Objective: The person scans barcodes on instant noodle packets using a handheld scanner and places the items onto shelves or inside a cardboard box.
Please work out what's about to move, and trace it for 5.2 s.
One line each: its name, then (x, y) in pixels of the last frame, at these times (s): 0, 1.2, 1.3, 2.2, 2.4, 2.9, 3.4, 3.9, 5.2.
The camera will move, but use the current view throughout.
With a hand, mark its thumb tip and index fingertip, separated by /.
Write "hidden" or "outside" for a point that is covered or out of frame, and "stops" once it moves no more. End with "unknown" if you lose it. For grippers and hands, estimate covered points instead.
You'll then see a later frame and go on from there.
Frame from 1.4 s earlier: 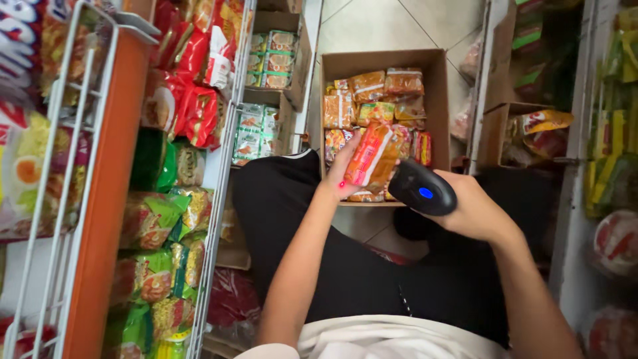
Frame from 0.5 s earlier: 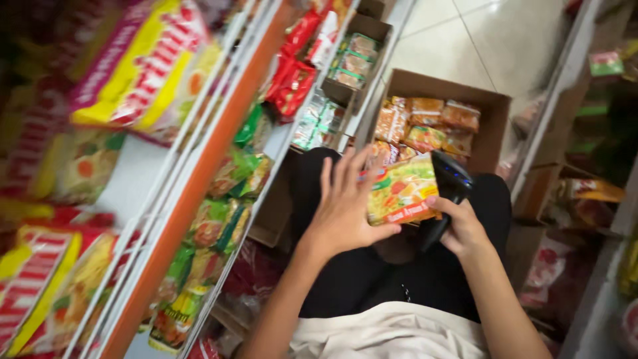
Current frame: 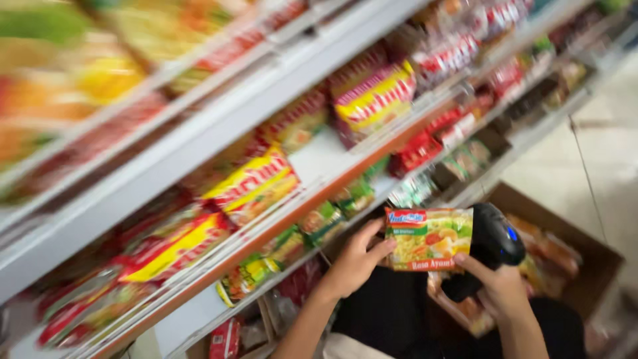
black handheld barcode scanner: (494, 237) outside outside (462, 120) (538, 214) (610, 237) (576, 239) (581, 243) (608, 236)
orange Indomie noodle packet: (429, 239) outside outside outside outside hidden hidden hidden hidden
orange Indomie noodle packet: (556, 254) (556, 254) (556, 254) (556, 254) (556, 254) (556, 254) (556, 254) (556, 254) (620, 207)
left hand: (395, 241)/(393, 217) outside outside (393, 196)/(396, 149) (458, 204)/(463, 201) (518, 214)/(514, 215) (493, 218)/(492, 217) (505, 223)/(506, 210) (531, 226)/(514, 212)
right hand: (457, 257)/(465, 228) (136, 64)/(158, 34) (141, 70)/(163, 38) (401, 152)/(408, 129) (496, 226)/(500, 219) (573, 247)/(583, 243) (565, 257)/(571, 248) (579, 262)/(585, 249) (585, 239)/(587, 237)

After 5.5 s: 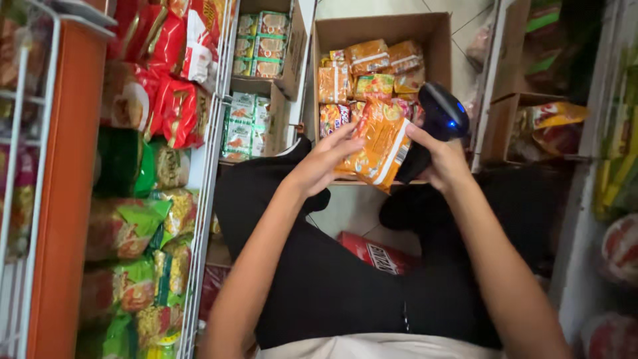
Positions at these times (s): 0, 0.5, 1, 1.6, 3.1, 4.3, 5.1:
black handheld barcode scanner: (443, 113) (423, 141) (424, 170) (401, 225) (395, 177) hidden hidden
orange Indomie noodle packet: (379, 145) (364, 141) (338, 127) (342, 129) (327, 229) hidden hidden
left hand: (357, 143)/(363, 123) (361, 154)/(360, 138) (340, 153)/(335, 131) (343, 161)/(338, 133) (304, 235)/(286, 179) unknown
right hand: (412, 131)/(421, 123) (390, 155)/(404, 135) (404, 190)/(409, 181) (384, 243)/(392, 232) (370, 205)/(372, 186) unknown

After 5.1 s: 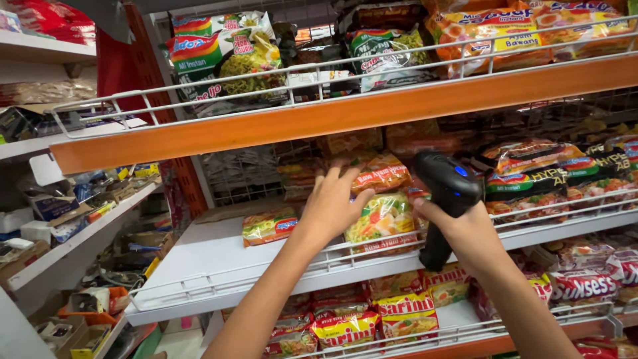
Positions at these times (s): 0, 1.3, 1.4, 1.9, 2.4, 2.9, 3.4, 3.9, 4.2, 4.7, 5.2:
black handheld barcode scanner: (448, 183) outside outside outside outside outside outside outside outside outside outside
left hand: (371, 194)/(358, 167) outside outside outside outside outside outside outside outside outside outside
right hand: (419, 205)/(424, 183) outside outside outside outside outside outside outside outside outside outside

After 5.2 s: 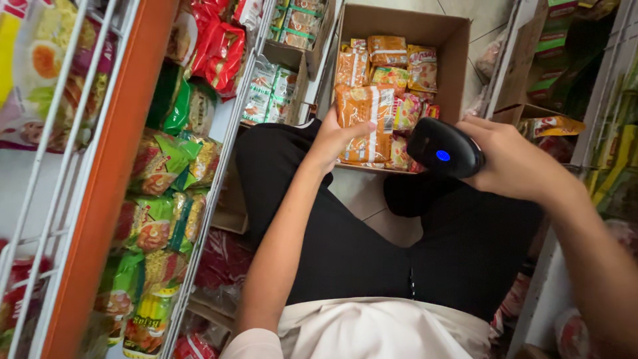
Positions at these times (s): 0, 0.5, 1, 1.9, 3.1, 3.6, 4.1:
black handheld barcode scanner: (445, 149) (455, 141) (431, 124) (310, 107) hidden hidden hidden
orange Indomie noodle packet: (365, 124) (406, 132) (372, 156) (118, 217) hidden hidden hidden
left hand: (370, 125)/(361, 100) (391, 143)/(400, 119) (341, 157)/(340, 130) (128, 332)/outside unknown
right hand: (461, 173)/(448, 136) (454, 127)/(432, 134) (412, 137)/(393, 127) (246, 170)/(262, 114) unknown

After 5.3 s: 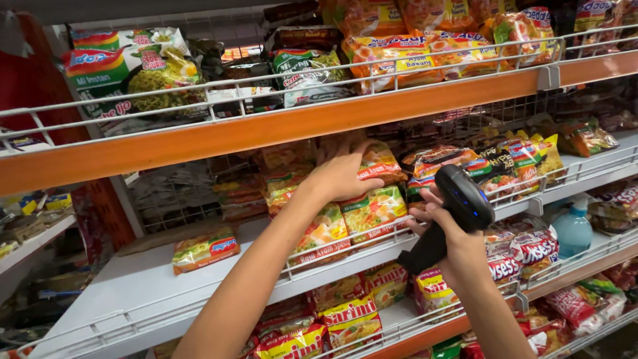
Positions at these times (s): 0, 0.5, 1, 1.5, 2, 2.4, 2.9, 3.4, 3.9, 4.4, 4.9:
black handheld barcode scanner: (463, 199) (467, 213) outside outside outside outside (484, 285) (487, 271) outside outside outside
orange Indomie noodle packet: (377, 163) (376, 170) (376, 170) (376, 170) (376, 170) (376, 170) (376, 170) (394, 179) hidden hidden hidden
orange Indomie noodle packet: hidden hidden hidden (604, 357) (604, 357) (604, 357) (604, 357) (604, 357) (604, 357) (604, 357) outside
left hand: (381, 187)/(373, 140) (400, 207)/(388, 168) (505, 334)/(506, 318) outside outside outside (423, 231)/(427, 209) (397, 205)/(394, 179) (547, 350)/(547, 330) outside outside
right hand: (431, 209)/(432, 190) (436, 226)/(438, 212) outside outside outside outside (465, 299)/(470, 296) (464, 286)/(471, 275) outside outside outside

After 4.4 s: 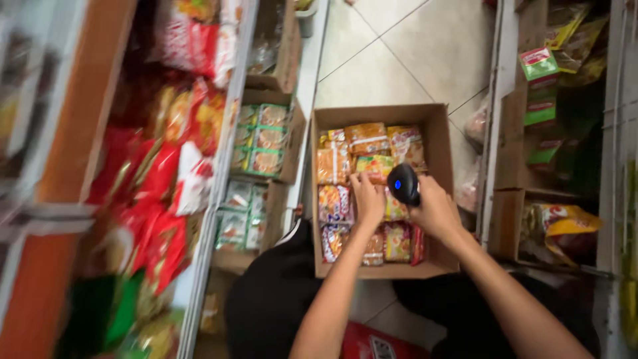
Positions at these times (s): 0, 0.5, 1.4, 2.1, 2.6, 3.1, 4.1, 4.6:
black handheld barcode scanner: (404, 185) (403, 198) (428, 216) (453, 302) (366, 297) outside hidden hidden
orange Indomie noodle packet: (333, 166) (344, 148) (365, 203) outside outside hidden hidden hidden
left hand: (376, 182)/(370, 172) (343, 164)/(342, 145) (358, 183)/(343, 166) (340, 341)/(340, 340) outside unknown
right hand: (408, 203)/(413, 182) (420, 217)/(414, 190) (412, 238)/(412, 224) (426, 315)/(419, 300) (340, 348)/(330, 290) outside unknown

